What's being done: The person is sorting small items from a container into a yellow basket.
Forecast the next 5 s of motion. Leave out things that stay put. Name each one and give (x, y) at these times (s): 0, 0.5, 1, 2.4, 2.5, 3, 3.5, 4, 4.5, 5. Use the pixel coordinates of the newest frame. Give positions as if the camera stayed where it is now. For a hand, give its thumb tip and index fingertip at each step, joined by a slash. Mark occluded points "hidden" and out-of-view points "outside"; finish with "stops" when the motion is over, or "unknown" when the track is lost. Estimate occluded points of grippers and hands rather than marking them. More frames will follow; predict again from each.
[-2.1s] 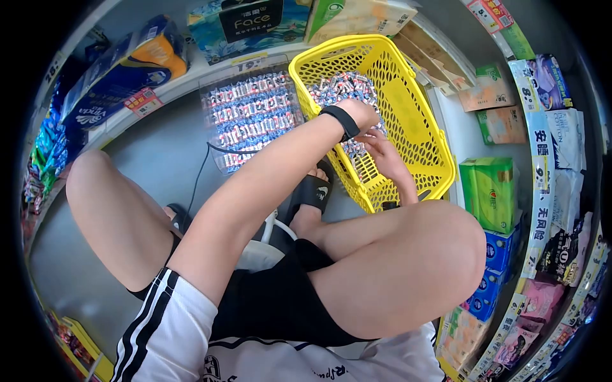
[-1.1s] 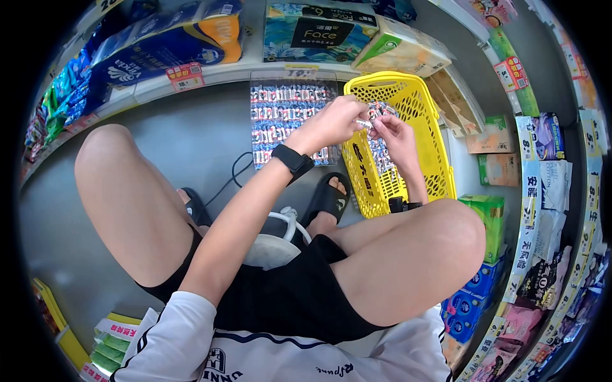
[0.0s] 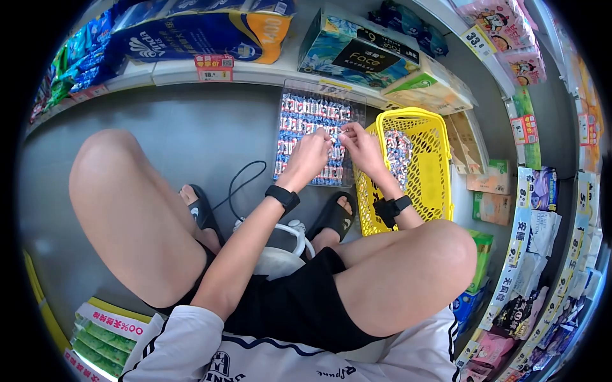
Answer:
blue and white wrapped candy: (336, 139) (322, 137) (305, 123) (306, 125) (307, 125) hidden hidden hidden hidden hidden
left hand: (328, 139)/(324, 138) (319, 143)/(315, 138) (301, 151)/(301, 125) (298, 149)/(301, 126) (299, 150)/(301, 126) (323, 154)/(323, 146) (381, 165)/(383, 159) (410, 167)/(410, 165) (399, 154)/(398, 154) (387, 171)/(384, 165)
right hand: (341, 134)/(344, 129) (325, 131)/(326, 131) (310, 120)/(309, 114) (309, 126)/(312, 122) (310, 126)/(312, 122) (322, 124)/(319, 118) (391, 148)/(391, 144) (405, 173)/(408, 169) (383, 183)/(381, 171) (376, 182)/(375, 176)

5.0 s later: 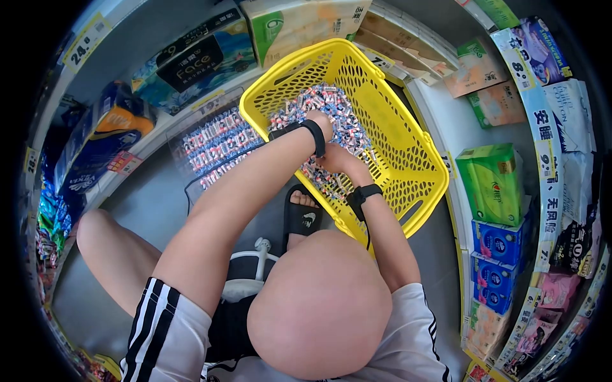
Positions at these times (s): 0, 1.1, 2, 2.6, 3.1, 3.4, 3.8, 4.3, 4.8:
blue and white wrapped candy: hidden hidden (261, 139) (216, 155) (224, 164) (219, 164) (215, 158) (207, 152) (211, 152)
left hand: (319, 140)/(315, 135) (325, 136)/(323, 132) (257, 138)/(254, 127) (210, 157)/(209, 153) (218, 167)/(219, 164) (214, 168)/(214, 165) (214, 163)/(212, 163) (209, 172)/(200, 153) (211, 176)/(201, 158)
right hand: (315, 159)/(314, 152) (328, 150)/(325, 142) (271, 143)/(271, 129) (224, 149)/(222, 141) (228, 158)/(226, 153) (222, 161)/(220, 145) (215, 156)/(220, 149) (212, 146)/(215, 134) (216, 150)/(214, 144)

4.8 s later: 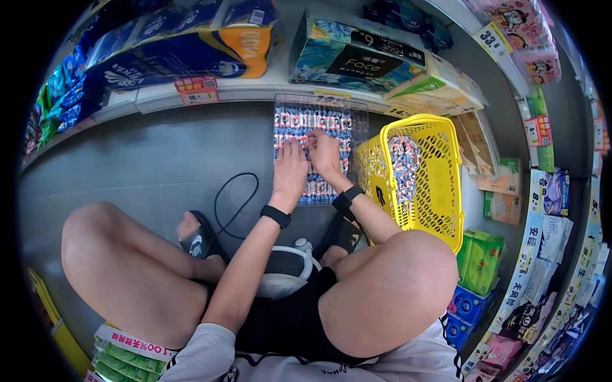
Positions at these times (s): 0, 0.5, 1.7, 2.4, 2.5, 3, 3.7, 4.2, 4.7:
left hand: (296, 163)/(296, 141) (300, 164)/(302, 141) (386, 203)/(379, 196) (426, 194)/(418, 192) (422, 192)/(414, 190) (410, 162)/(410, 161) (391, 157)/(392, 149) (396, 154)/(394, 147) (408, 169)/(411, 169)
right hand: (310, 141)/(310, 134) (313, 141)/(313, 133) (415, 184)/(414, 176) (423, 223)/(427, 211) (421, 220)/(425, 208) (404, 195)/(410, 178) (391, 178)/(395, 159) (392, 171)/(394, 159) (423, 190)/(419, 175)

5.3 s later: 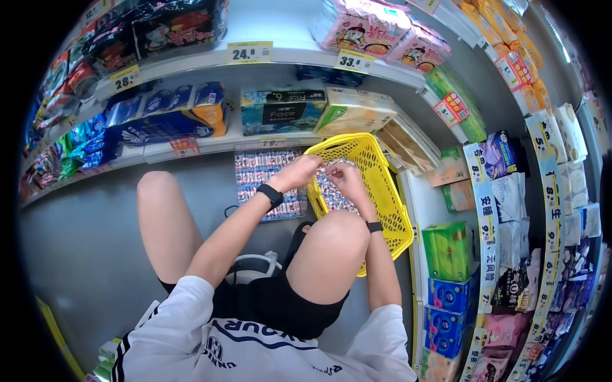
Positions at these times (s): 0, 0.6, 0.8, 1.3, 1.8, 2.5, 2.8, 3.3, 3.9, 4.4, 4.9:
blue and white wrapped candy: (324, 168) (271, 156) (266, 162) (275, 164) (276, 168) (269, 166) (261, 173) (267, 176) stops
left hand: (315, 168)/(322, 162) (261, 162)/(261, 156) (261, 165)/(261, 160) (265, 168)/(267, 159) (266, 177)/(267, 167) (271, 176)/(264, 168) (264, 185)/(257, 177) (266, 199)/(265, 183) stops
right hand: (331, 176)/(329, 170) (283, 162)/(281, 155) (273, 165)/(274, 163) (279, 163)/(280, 169) (275, 167)/(280, 171) (269, 167)/(268, 162) (265, 171)/(263, 165) (267, 170)/(268, 169) (271, 176)/(270, 172) stops

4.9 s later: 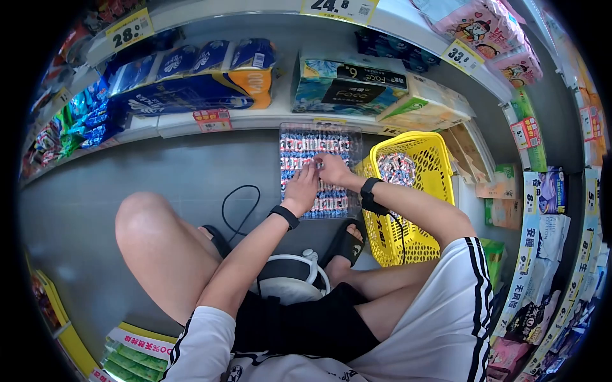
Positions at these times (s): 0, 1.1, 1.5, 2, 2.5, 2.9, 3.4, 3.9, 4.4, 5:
blue and white wrapped candy: hidden hidden hidden hidden hidden hidden (396, 202) (402, 186) (378, 178) (340, 184)
left hand: (312, 189)/(312, 168) (401, 195)/(398, 192) (404, 191)/(402, 189) (395, 183)/(395, 182) (382, 193)/(381, 190) (381, 199)/(378, 193) (388, 195)/(387, 193) (399, 185)/(403, 178) (374, 177)/(377, 168) (334, 186)/(332, 179)
right hand: (321, 168)/(316, 156) (415, 184)/(412, 183) (401, 205)/(396, 194) (391, 216)/(383, 198) (384, 220)/(375, 202) (384, 218)/(373, 200) (390, 203)/(389, 195) (400, 188)/(406, 182) (384, 185)/(386, 178) (346, 182)/(350, 178)

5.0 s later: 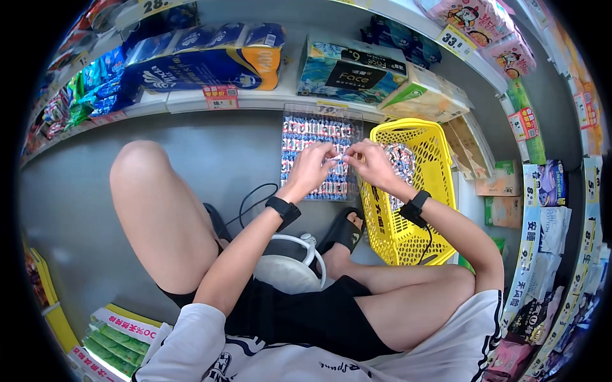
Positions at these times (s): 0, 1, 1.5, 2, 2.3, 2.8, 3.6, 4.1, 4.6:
blue and white wrapped candy: (339, 158) (322, 151) (319, 145) (319, 146) (319, 147) (319, 147) hidden hidden hidden
left hand: (333, 160)/(332, 152) (324, 159)/(319, 152) (312, 165)/(318, 148) (310, 171)/(316, 153) (313, 172)/(320, 154) (313, 171)/(319, 152) (333, 170)/(337, 161) (394, 170)/(392, 166) (397, 168)/(396, 168)
right hand: (346, 156)/(350, 153) (326, 150)/(325, 146) (323, 145)/(321, 138) (325, 149)/(317, 137) (327, 151)/(317, 140) (323, 149)/(318, 143) (333, 137)/(325, 137) (407, 146)/(402, 147) (404, 187)/(397, 171)

